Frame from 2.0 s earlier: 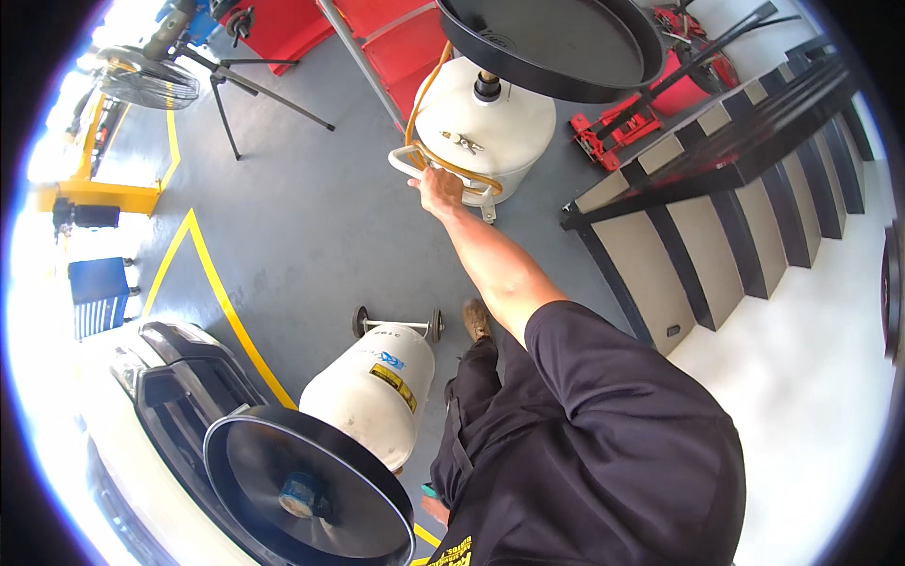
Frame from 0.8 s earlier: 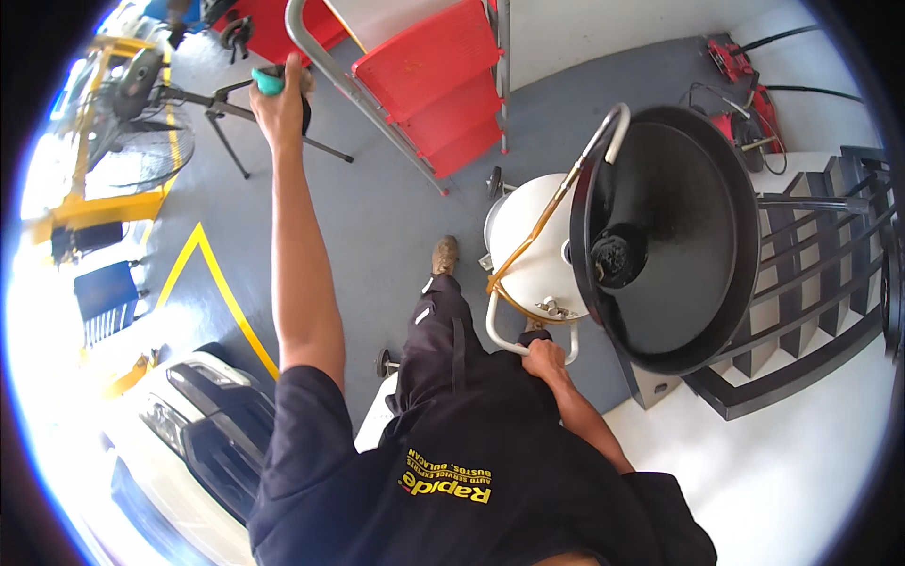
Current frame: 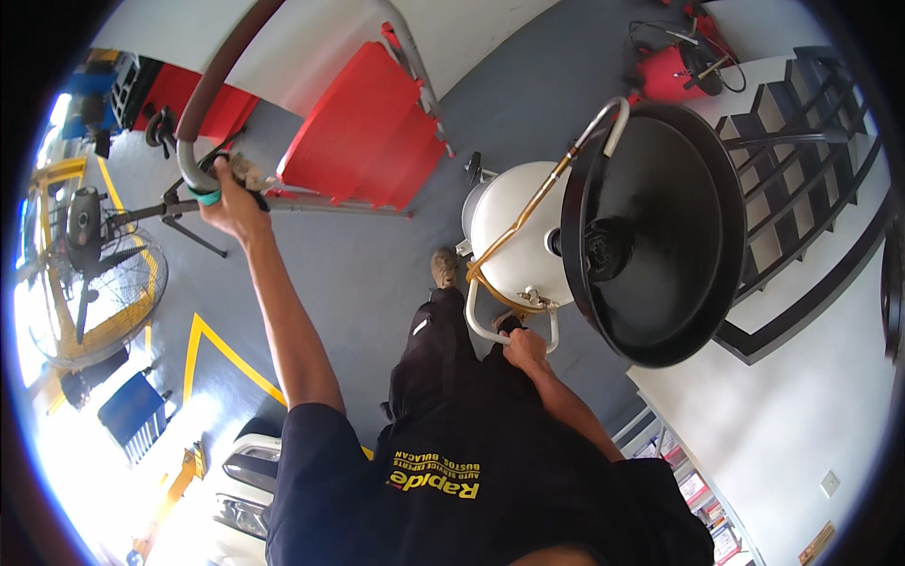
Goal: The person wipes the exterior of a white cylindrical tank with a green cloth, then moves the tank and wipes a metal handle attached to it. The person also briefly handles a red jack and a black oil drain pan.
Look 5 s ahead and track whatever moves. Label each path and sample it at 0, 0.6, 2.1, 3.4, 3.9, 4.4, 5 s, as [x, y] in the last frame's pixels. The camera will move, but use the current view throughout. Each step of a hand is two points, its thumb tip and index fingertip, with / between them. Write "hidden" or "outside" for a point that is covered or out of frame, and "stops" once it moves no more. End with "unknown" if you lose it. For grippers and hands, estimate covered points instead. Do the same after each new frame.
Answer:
white oil drain tank with black pan: [534, 238] [558, 158] [575, 143] [591, 23] outside stops
red folding step ladder: [353, 130] [353, 133] [337, 145] [338, 173] [336, 190] [388, 159] [581, 214]
green and beige cloth bundle: [226, 181] [222, 184] [217, 189] [228, 213] [233, 232] [267, 135] [706, 123]
left hand: [222, 161]/[225, 161] [219, 159]/[225, 162] [216, 168]/[222, 172] [216, 197]/[223, 202] [222, 201]/[220, 213] [267, 96]/[261, 95] [732, 137]/[720, 130]
right hand: [500, 332]/[511, 341] [520, 238]/[528, 245] [579, 235]/[581, 238] [557, 62]/[560, 64] [499, 10]/[508, 7] [544, 63]/[532, 95] [712, 378]/[677, 351]

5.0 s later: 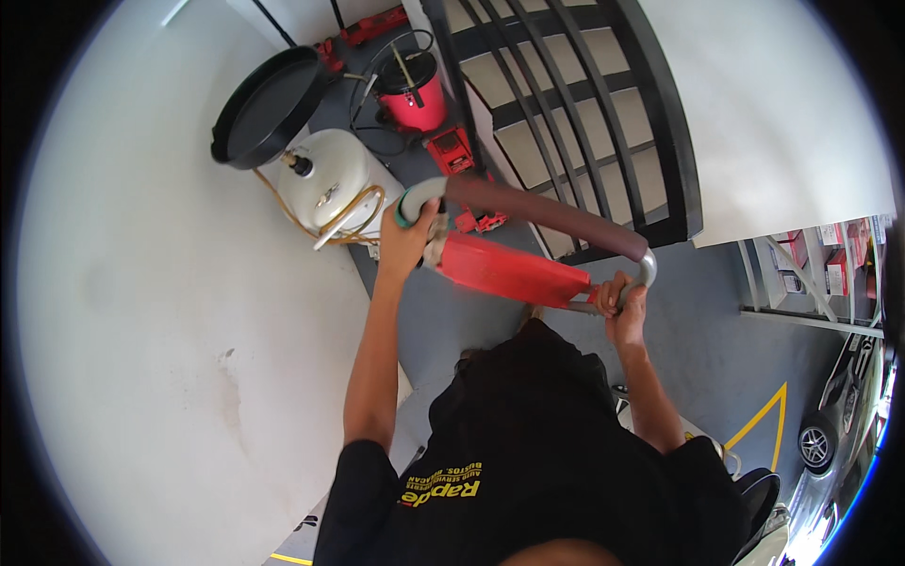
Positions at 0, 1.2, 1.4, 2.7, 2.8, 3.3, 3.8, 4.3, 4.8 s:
white oil drain tank with black pan: [328, 181] [328, 181] [328, 181] [328, 181] [328, 181] [328, 181] [334, 182] [342, 198] [323, 195]
red folding step ladder: [512, 269] [551, 224] [540, 230] [367, 299] [347, 314] [339, 333] [334, 341] [314, 331] [249, 322]
green and beige cloth bundle: [420, 222] [555, 116] [544, 124] [302, 424] [303, 442] [300, 431] [294, 439] [269, 426] [232, 383]
left hand: [434, 200]/[431, 198] [566, 113]/[561, 122] [560, 122]/[552, 133] [281, 427]/[287, 409] [280, 447]/[294, 427] [282, 438]/[294, 427] [275, 447]/[291, 435] [246, 433]/[262, 424] [208, 390]/[225, 380]
right hand: [645, 289]/[614, 302] [656, 261]/[631, 275] [633, 270]/[619, 291] [347, 189]/[360, 191] [309, 216]/[326, 219] [263, 251]/[277, 256] [359, 227]/[384, 218] [374, 239]/[391, 229] [151, 260]/[160, 280]

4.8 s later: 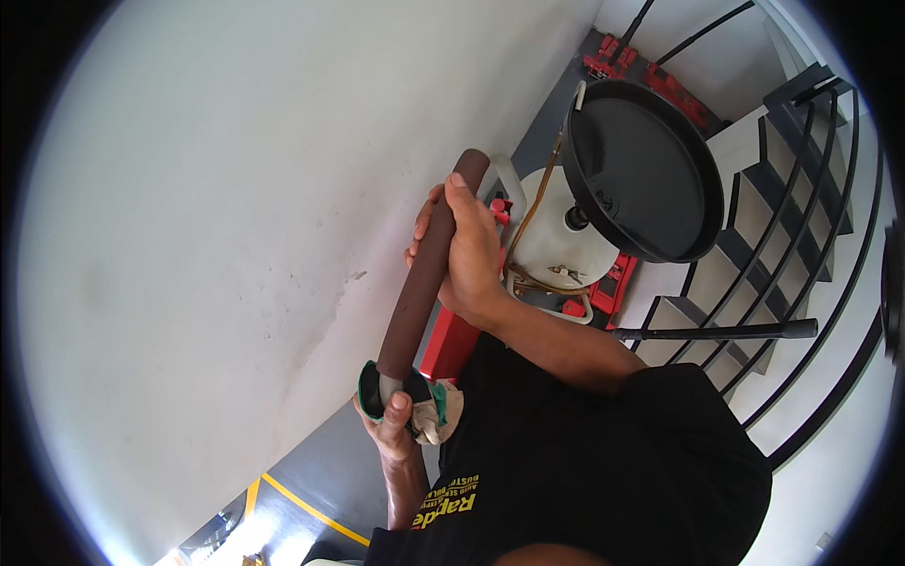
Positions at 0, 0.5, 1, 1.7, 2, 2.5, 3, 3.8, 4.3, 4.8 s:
red folding step ladder: [450, 318] [505, 142] [599, 45] [627, 52] [614, 56] [589, 56] [630, 41] [630, 41] hidden hidden
green and beige cloth bundle: [416, 402] [353, 228] [426, 97] [497, 54] [483, 79] [461, 118] [443, 154] [620, 548] outside outside
left hand: [389, 398]/[383, 360] [341, 262]/[329, 218] [494, 200]/[452, 82] [545, 122]/[516, 43] [535, 101]/[509, 35] [519, 104]/[490, 38] [470, 220]/[429, 129] [629, 555]/[639, 538] outside outside
right hand: [458, 173]/[430, 197] outside/[498, 0] outside outside outside outside outside [595, 556]/[601, 545] outside outside

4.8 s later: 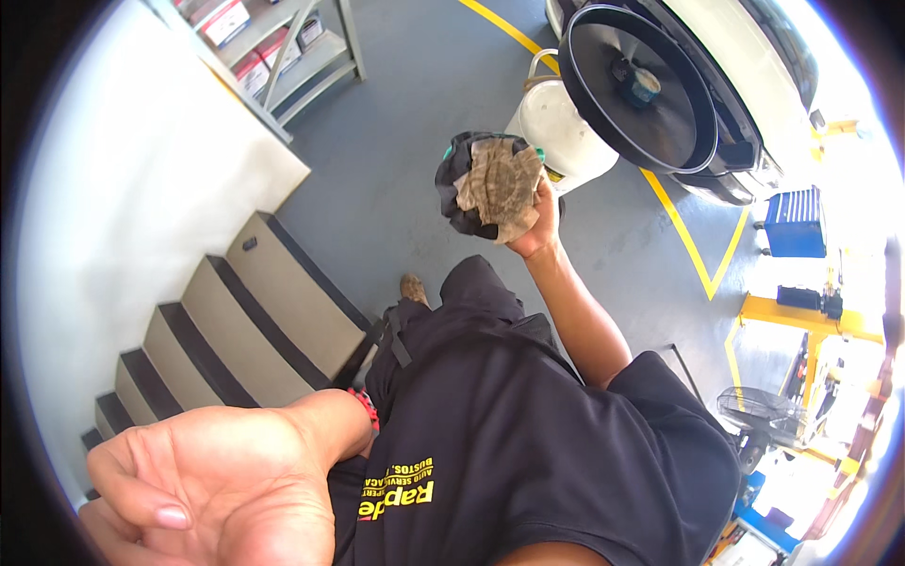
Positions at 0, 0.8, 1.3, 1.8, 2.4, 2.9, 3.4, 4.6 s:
white oil drain tank with labels and black pan: [568, 130] [577, 158] [550, 155] [487, 159] [418, 187] [420, 190] [386, 194] [319, 214]
green and beige cloth bundle: [489, 187] [569, 70] [507, 93] [437, 122] [384, 171] [356, 213] [318, 240] hidden
right hand: [533, 161]/[498, 152] [567, 63]/[576, 76] [519, 74]/[527, 82] [429, 114]/[433, 116] [380, 172]/[389, 169] [354, 211]/[374, 202] [310, 235]/[321, 231] [250, 269]/[256, 253]

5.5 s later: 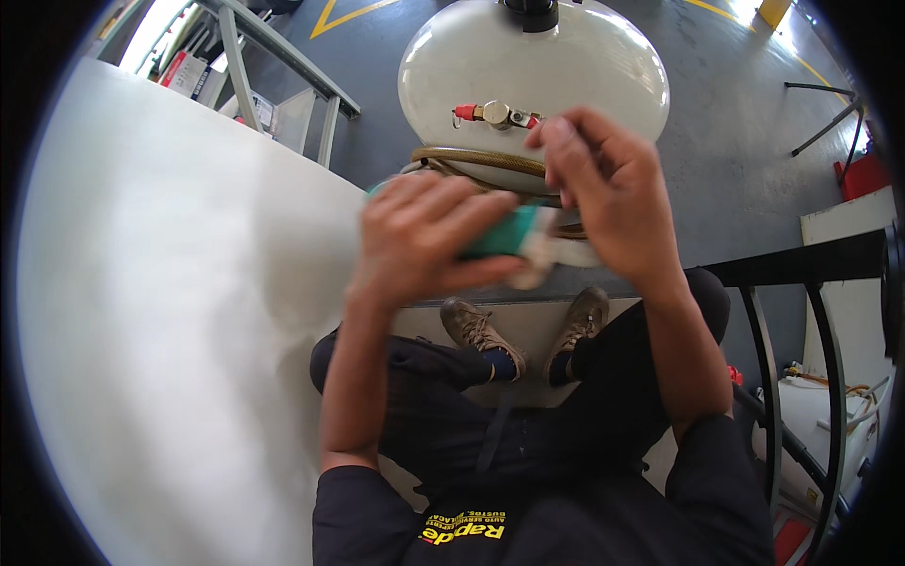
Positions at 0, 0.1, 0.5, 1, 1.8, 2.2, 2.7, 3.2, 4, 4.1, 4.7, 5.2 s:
white oil drain tank with labels and black pan: [533, 85] [530, 88] [505, 94] [493, 93] [485, 92] [494, 94] [508, 88] [501, 91] [502, 99] [504, 93] [493, 97] [445, 120]
green and beige cloth bundle: [506, 233] [412, 199] [517, 228] [437, 201] [417, 210] [401, 198] [387, 191] [529, 221] [402, 192] [429, 192] [408, 193] [554, 256]
left hand: [510, 246]/[489, 200] [419, 208]/[415, 188] [551, 249]/[513, 212] [471, 225]/[444, 189] [419, 188]/[401, 180] [438, 201]/[405, 181] [401, 186]/[392, 173] [531, 223]/[510, 206] [382, 180]/[394, 178] [397, 181]/[404, 179] [391, 180]/[398, 182] [525, 217]/[530, 200]
right hand: [548, 135]/[537, 153] [541, 153]/[535, 167] [550, 150]/[544, 162] [540, 163]/[533, 173] [549, 165]/[538, 176] [549, 165]/[536, 175] [543, 175]/[537, 184] [621, 136]/[591, 153] [604, 146]/[580, 161] [603, 139]/[578, 156] [609, 141]/[585, 154] [529, 243]/[534, 155]

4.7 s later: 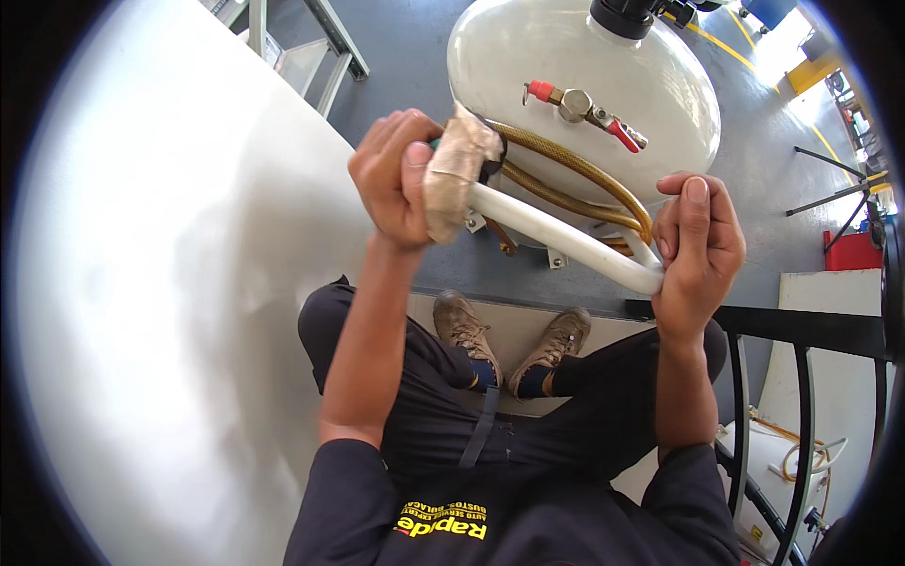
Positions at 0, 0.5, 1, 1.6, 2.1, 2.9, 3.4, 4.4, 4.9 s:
white oil drain tank with labels and black pan: [584, 92] [553, 99] [633, 101] [628, 99] [579, 87] [556, 90] [552, 95] [585, 127] [573, 156]
green and beige cloth bundle: [458, 170] [639, 295] [530, 213] [512, 230] [656, 310] [640, 315] [526, 223] [633, 303] [634, 303]
left hand: [444, 149]/[445, 153] [606, 239]/[623, 224] [516, 130]/[478, 176] [487, 125]/[467, 167] [522, 140]/[502, 174] [500, 132]/[488, 164] [496, 128]/[483, 170] [223, 331]/[299, 57] [178, 421]/[257, 178]
right hand: [698, 184]/[663, 186] [618, 276]/[649, 178] [544, 231]/[576, 210] [545, 194]/[574, 217] [690, 239]/[650, 262] [642, 282]/[644, 259] [534, 224]/[561, 213] [628, 280]/[636, 261] [629, 284]/[637, 255]

